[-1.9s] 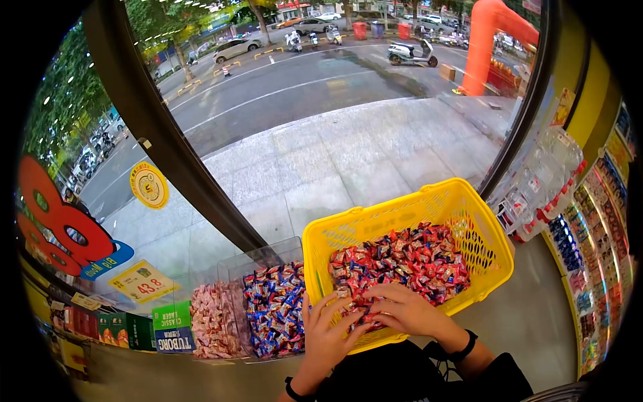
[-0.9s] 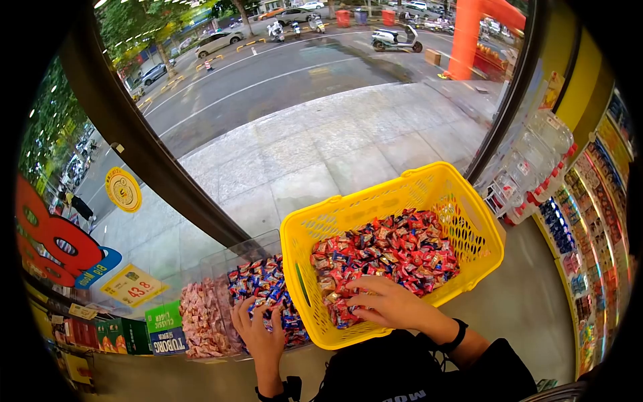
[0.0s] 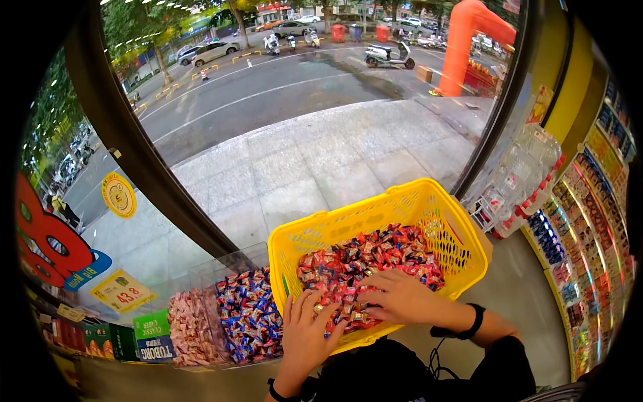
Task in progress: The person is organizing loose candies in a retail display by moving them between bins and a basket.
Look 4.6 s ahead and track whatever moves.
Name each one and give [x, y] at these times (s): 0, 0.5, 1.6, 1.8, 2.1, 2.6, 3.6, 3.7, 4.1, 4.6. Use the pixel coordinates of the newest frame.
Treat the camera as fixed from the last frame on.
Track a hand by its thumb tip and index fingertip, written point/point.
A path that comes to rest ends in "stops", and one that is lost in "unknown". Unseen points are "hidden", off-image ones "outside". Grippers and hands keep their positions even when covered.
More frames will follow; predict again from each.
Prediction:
blue wrapped candy: hidden hidden hidden hidden [379, 247] [333, 319] [310, 332] [281, 326] hidden hidden
left hand: [342, 323]/[335, 306] [338, 321]/[332, 304] [338, 320]/[331, 306] [338, 319]/[332, 306] [338, 320]/[330, 306] [336, 324]/[330, 311] [303, 340]/[294, 329] [279, 336]/[266, 324] [257, 329]/[246, 315] [317, 296]/[326, 274]
right hand: [369, 312]/[363, 299] [394, 261]/[383, 236] [389, 260]/[378, 241] [387, 255]/[385, 245] [379, 257]/[374, 246] [356, 344]/[330, 321] [340, 326]/[329, 323] [341, 321]/[330, 317] [344, 319]/[333, 314] [385, 308]/[382, 299]

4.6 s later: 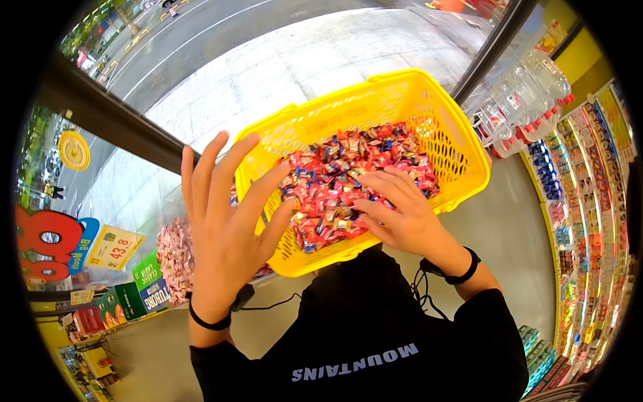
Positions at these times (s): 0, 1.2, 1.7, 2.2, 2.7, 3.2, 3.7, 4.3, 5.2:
blue wrapped candy: hidden hidden [411, 123] [414, 172] [331, 237] [272, 259] hidden hidden hidden
left hand: [273, 201]/[278, 172] [381, 129]/[380, 125] [408, 124]/[407, 123] [395, 175]/[399, 175] [312, 246]/[317, 228] [271, 267]/[262, 254] [222, 249]/[206, 231] [258, 233]/[253, 201] [400, 132]/[398, 129]
right hand: [367, 216]/[362, 204] [448, 180]/[447, 167] [448, 174]/[448, 160] [421, 180]/[425, 160] [332, 248]/[331, 227] [289, 261]/[274, 245] [298, 253]/[277, 238] [364, 223]/[356, 205] [443, 186]/[441, 172]

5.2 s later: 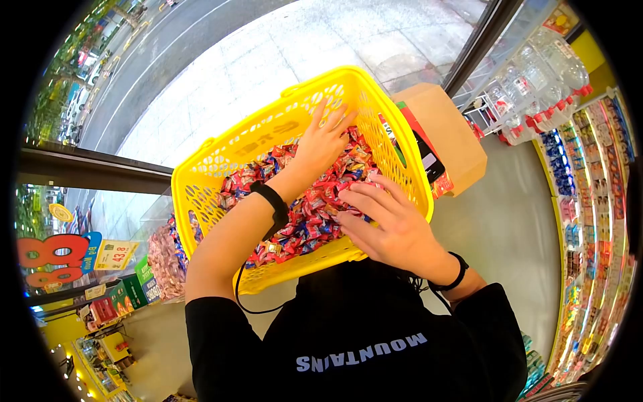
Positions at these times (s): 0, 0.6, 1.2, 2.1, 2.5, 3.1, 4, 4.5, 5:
blue wrapped candy: hidden [346, 142] [269, 246] [185, 259] hidden hidden hidden hidden hidden
left hand: [341, 143]/[341, 139] [343, 143]/[339, 140] [251, 253]/[250, 246] [187, 263]/[177, 256] [200, 259]/[189, 247] [198, 259]/[188, 248] [196, 259]/[186, 250] [197, 259]/[189, 249] [200, 261]/[193, 252]
right hand: [352, 232]/[346, 217] [349, 223]/[346, 208] [279, 254]/[277, 240] [230, 264]/[220, 253] [342, 182]/[334, 159] [364, 147]/[366, 140] [312, 185]/[305, 177] [284, 213]/[278, 211] [280, 207]/[278, 194]

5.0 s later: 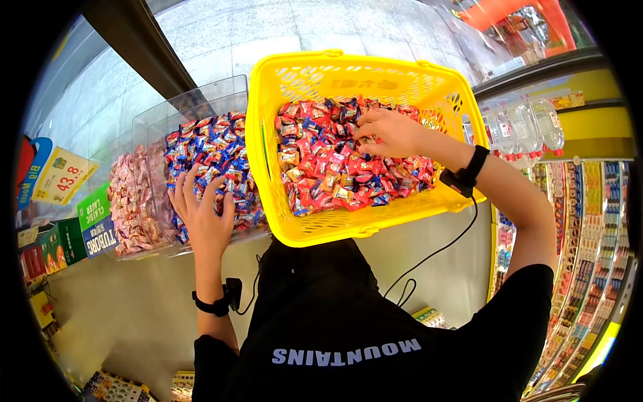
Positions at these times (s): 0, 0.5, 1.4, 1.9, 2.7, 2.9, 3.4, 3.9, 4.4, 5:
blue wrapped candy: hidden hidden [349, 131] [252, 223] hidden hidden hidden hidden hidden hidden
left hand: [225, 195]/[221, 181] [228, 198]/[225, 183] [229, 199]/[225, 183] [249, 232]/[233, 211] [227, 206]/[217, 193] [224, 205]/[215, 192] [223, 205]/[213, 193] [222, 206]/[214, 192] [266, 211]/[257, 185] [263, 205]/[265, 183]
right hand: [364, 153]/[357, 140] [355, 152]/[347, 133] [351, 148]/[348, 129] [278, 261]/[254, 234] [310, 190]/[293, 158] [318, 152]/[304, 128] [305, 141]/[297, 125] [313, 175]/[291, 151] [301, 231]/[276, 199] [306, 198]/[306, 172]

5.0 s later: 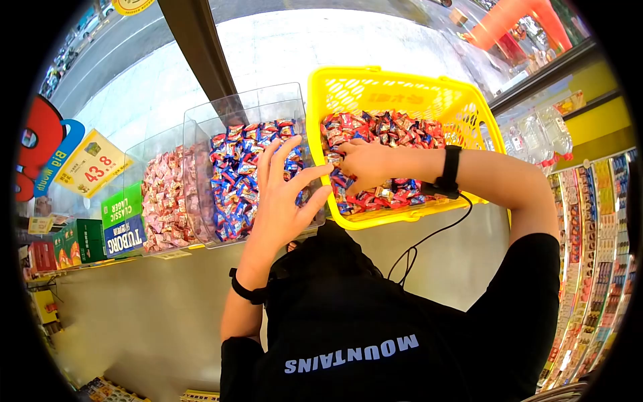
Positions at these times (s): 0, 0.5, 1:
blue wrapped candy: [340, 181] [348, 168] [339, 193]
left hand: [321, 191]/[324, 170] [328, 193]/[325, 170] [331, 212]/[333, 186]
right hand: [351, 197]/[349, 176] [357, 171]/[351, 163] [365, 196]/[365, 191]

